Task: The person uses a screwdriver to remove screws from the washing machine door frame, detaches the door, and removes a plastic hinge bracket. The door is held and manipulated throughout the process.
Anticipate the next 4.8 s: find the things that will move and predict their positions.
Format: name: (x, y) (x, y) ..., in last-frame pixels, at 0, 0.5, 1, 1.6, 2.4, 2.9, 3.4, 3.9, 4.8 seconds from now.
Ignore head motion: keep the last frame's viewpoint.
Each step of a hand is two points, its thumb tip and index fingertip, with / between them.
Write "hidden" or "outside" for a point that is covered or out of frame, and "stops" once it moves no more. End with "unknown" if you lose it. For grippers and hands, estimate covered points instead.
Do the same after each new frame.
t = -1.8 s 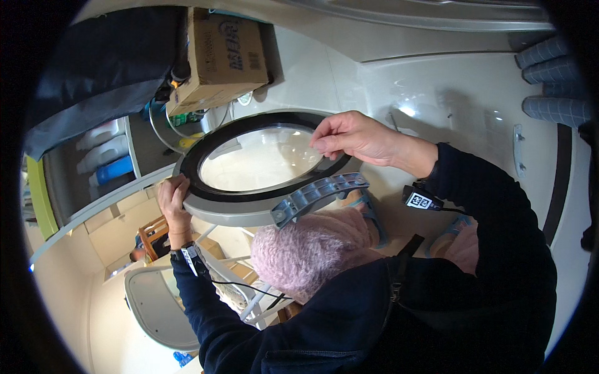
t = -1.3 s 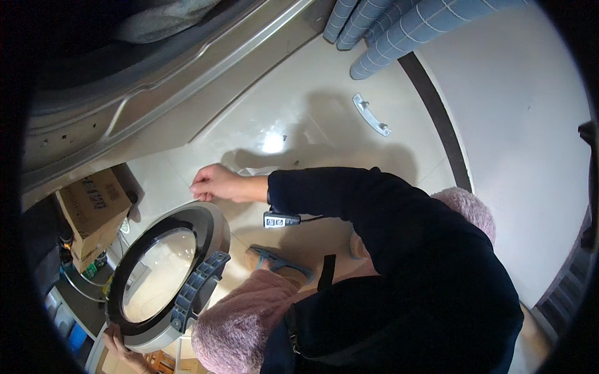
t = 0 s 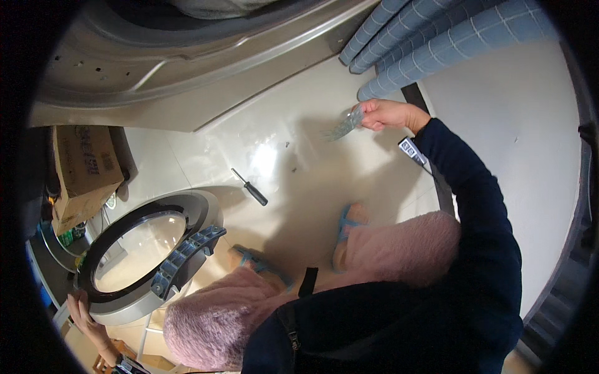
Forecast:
curved light-gray hinge bracket: (345, 123) (354, 125) (363, 100) (366, 96) (358, 98) (362, 101) (364, 100) (358, 100) (351, 104)
left hand: (88, 304)/(80, 293) (90, 298)/(82, 291) (94, 296)/(84, 291) (97, 295)/(84, 290) (96, 294)/(82, 289) (95, 294)/(81, 288) (96, 296)/(85, 288) (100, 291)/(90, 292) (101, 288)/(91, 293)
right hand: (362, 125)/(358, 126) (374, 114)/(363, 111) (388, 87)/(378, 91) (390, 84)/(380, 87) (384, 92)/(374, 91) (386, 90)/(375, 91) (380, 101)/(375, 88) (375, 87)/(374, 90) (367, 89)/(368, 93)

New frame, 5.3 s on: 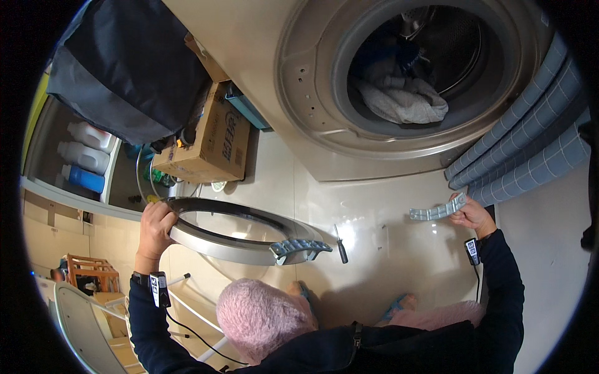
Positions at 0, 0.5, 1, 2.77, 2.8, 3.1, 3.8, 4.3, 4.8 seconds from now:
round washing machine door: (240, 231) (239, 231) (238, 231) (235, 238) (235, 238) (233, 237) (231, 240) (237, 244) (241, 231)
curved light-gray hinge bracket: (438, 211) (439, 210) (436, 210) (427, 245) stops
black-handled screwdriver: (341, 245) (341, 245) (341, 245) (341, 245) (341, 245) (341, 245) (341, 245) (338, 233) (339, 167)
left hand: (180, 227)/(172, 221) (181, 224)/(171, 219) (180, 225)/(170, 221) (156, 221)/(156, 210) (156, 220)/(155, 209) (152, 218)/(153, 205) (152, 223)/(153, 210) (163, 235)/(162, 227) (182, 229)/(173, 228)
right hand: (453, 203)/(452, 204) (454, 203)/(453, 205) (452, 201)/(452, 203) (426, 235)/(430, 237) (427, 233)/(430, 235) (430, 222)/(429, 226) (424, 208)/(429, 212) (331, 253)/(340, 248) (341, 194)/(340, 164)

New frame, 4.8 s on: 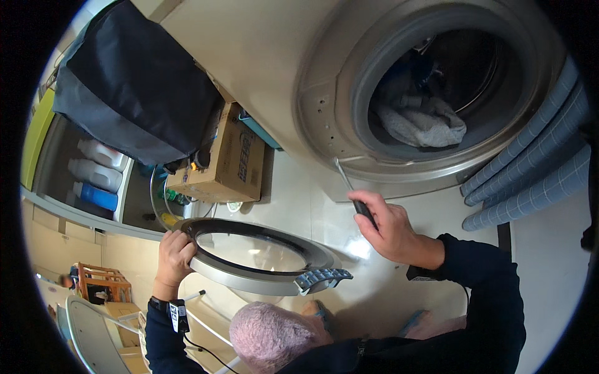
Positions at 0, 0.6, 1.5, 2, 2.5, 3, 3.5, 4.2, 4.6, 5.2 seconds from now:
black-handled screwdriver: (357, 198) (361, 194) (343, 168) (372, 178) (396, 151) (354, 184) (343, 183) (356, 173) (348, 176) (336, 170)
right hand: (358, 221)/(357, 192) (359, 196)/(349, 166) (334, 166)/(335, 137) (364, 168)/(361, 163) (379, 145)/(368, 126) (353, 178)/(341, 145) (332, 178)/(331, 142) (340, 169)/(336, 138) (332, 174)/(331, 140) (324, 165)/(324, 117)

